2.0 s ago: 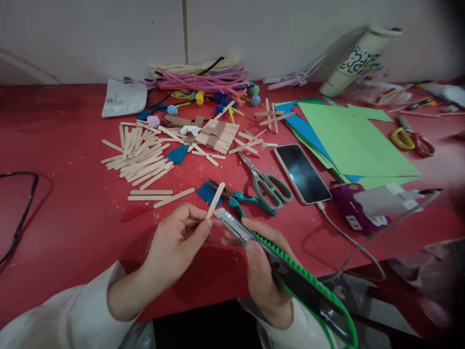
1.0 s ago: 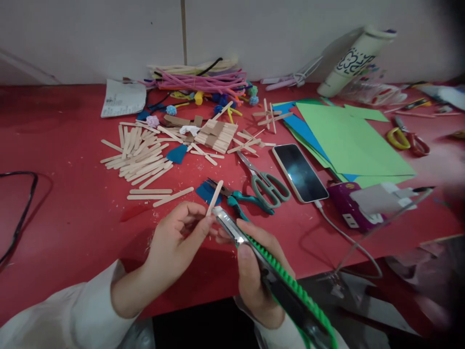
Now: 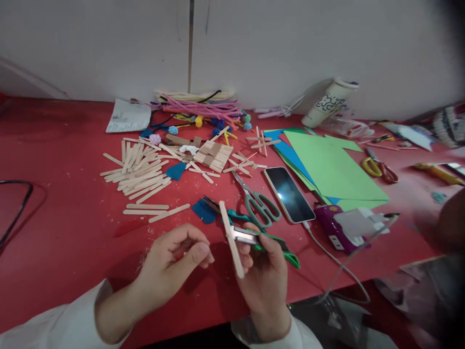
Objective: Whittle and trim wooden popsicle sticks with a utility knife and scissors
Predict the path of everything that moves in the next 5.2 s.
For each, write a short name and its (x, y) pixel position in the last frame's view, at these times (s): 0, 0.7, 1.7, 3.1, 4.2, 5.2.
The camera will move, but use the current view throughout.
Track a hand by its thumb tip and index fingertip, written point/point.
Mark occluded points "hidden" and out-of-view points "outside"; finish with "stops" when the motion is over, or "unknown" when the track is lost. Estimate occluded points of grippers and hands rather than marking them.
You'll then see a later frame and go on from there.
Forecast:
green and black utility knife: (263, 242) (249, 295) hidden (268, 295) (253, 295) (242, 292)
wooden popsicle stick: (232, 238) (206, 223) (206, 220) (208, 227) (206, 223) (204, 223)
left hand: (209, 244)/(207, 251) (205, 234)/(206, 247) (205, 230)/(206, 237) (213, 241)/(209, 241) (208, 237)/(207, 241) (209, 239)/(207, 244)
right hand: (261, 235)/(248, 227) (227, 270)/(225, 246) unknown

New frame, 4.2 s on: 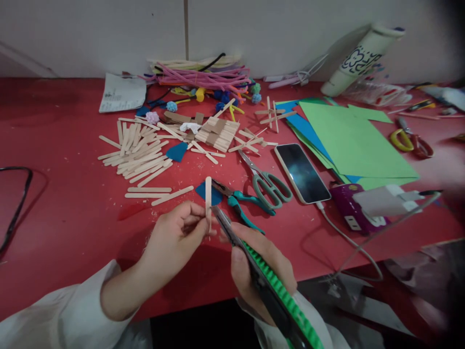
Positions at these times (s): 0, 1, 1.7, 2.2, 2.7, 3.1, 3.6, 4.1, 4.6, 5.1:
green and black utility knife: (262, 279) (249, 276) (269, 267) (260, 270) (264, 257) (268, 258) (262, 257) (267, 257) (273, 267) (271, 250)
wooden popsicle stick: (209, 205) (207, 205) (209, 205) (209, 200) (208, 202) (210, 201) (209, 196) (211, 193) (215, 197) (209, 200)
left hand: (211, 219)/(210, 223) (212, 222)/(211, 226) (207, 218)/(209, 225) (207, 216)/(209, 223) (207, 214)/(205, 217) (210, 220)/(206, 220) (208, 213)/(206, 213) (214, 214)/(207, 209) (215, 219)/(210, 213) (209, 216)/(205, 222)
right hand: (235, 249)/(232, 228) (228, 247)/(221, 229) (236, 238)/(234, 218) (232, 239)/(230, 221) (239, 237)/(233, 214) (243, 242)/(237, 217) (241, 243)/(233, 215) (245, 248)/(235, 216) (252, 256)/(240, 223) (251, 237)/(236, 214)

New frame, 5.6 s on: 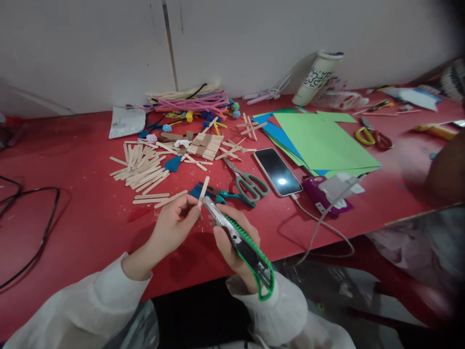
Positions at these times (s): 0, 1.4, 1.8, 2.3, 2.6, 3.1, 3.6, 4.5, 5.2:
green and black utility knife: (237, 238) (236, 222) (233, 227) (231, 231) (228, 235) (231, 233) stops
left hand: (200, 208)/(199, 213) (196, 196)/(195, 202) (195, 197)/(193, 209) (196, 199)/(195, 212) stops
right hand: (217, 228)/(218, 210) (222, 215)/(221, 201) (217, 219)/(215, 206) (214, 220)/(212, 208) (212, 220)/(207, 208) (216, 221)/(212, 211) (216, 220)/(212, 211) (216, 217)/(213, 210) (213, 215)/(211, 206)

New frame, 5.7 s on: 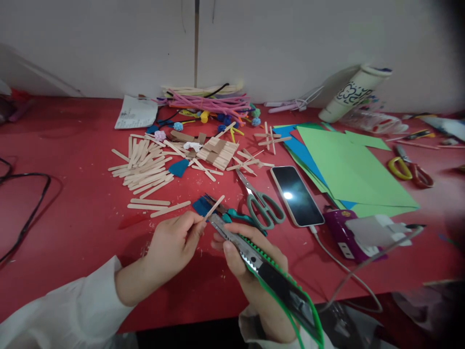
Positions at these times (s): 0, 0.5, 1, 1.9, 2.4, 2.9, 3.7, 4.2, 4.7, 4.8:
green and black utility knife: (260, 267) (255, 272) (258, 272) (265, 296) (251, 296) (298, 267) (241, 265) (256, 276) (254, 285) (252, 284)
wooden popsicle stick: (209, 213) (208, 212) (208, 212) (213, 218) (211, 214) (197, 201) (211, 221) (201, 215) (206, 214) (206, 214)
left hand: (200, 223)/(201, 231) (200, 223)/(201, 231) (200, 221)/(200, 229) (204, 224)/(204, 232) (203, 221)/(201, 230) (192, 209)/(189, 217) (216, 231)/(212, 236) (204, 220)/(202, 230) (207, 225)/(205, 226) (207, 225)/(204, 229)
right hand: (225, 244)/(225, 230) (222, 246)/(223, 232) (224, 246)/(226, 232) (228, 257)/(231, 247) (226, 256)/(227, 248) (256, 231)/(261, 224) (220, 239)/(222, 231) (230, 255)/(235, 234) (232, 259)/(230, 245) (231, 260)/(229, 244)

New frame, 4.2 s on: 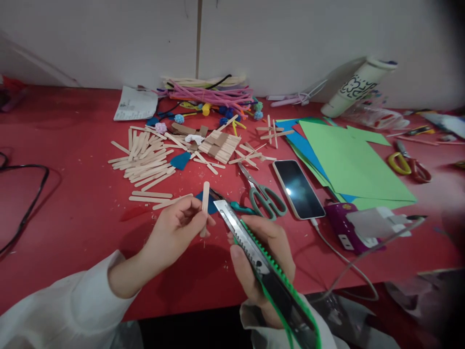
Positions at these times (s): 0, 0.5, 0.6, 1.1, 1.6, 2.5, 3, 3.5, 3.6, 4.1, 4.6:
green and black utility knife: (262, 264) (260, 272) (258, 271) (249, 273) (258, 271) (259, 270) (272, 263) (258, 269) (255, 269) (251, 272) (259, 268)
right hand: (235, 244)/(241, 224) (237, 249)/(236, 233) (236, 249)/(235, 233) (227, 248)/(226, 234) (232, 243)/(234, 233) (231, 243)/(232, 230) (236, 241)/(240, 229) (234, 243)/(231, 230) (232, 245)/(229, 233) (228, 245)/(224, 234) (229, 242)/(228, 230)

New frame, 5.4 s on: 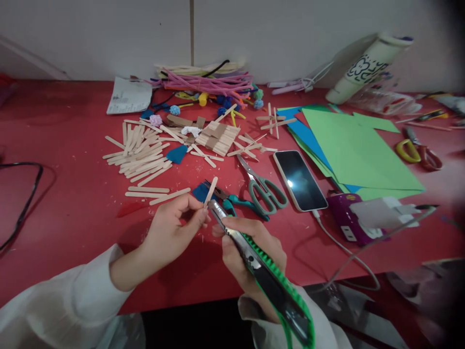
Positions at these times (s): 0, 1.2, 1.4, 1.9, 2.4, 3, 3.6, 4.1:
green and black utility knife: (257, 266) (252, 266) (250, 267) (268, 249) (250, 265) (233, 276) (260, 268) (255, 271)
right hand: (226, 236)/(225, 226) (225, 234)/(221, 226) (223, 237)/(218, 229) (229, 227)/(228, 219) (224, 232)/(219, 228) (220, 241)/(211, 241) (233, 236)/(226, 233) (229, 239)/(222, 235)

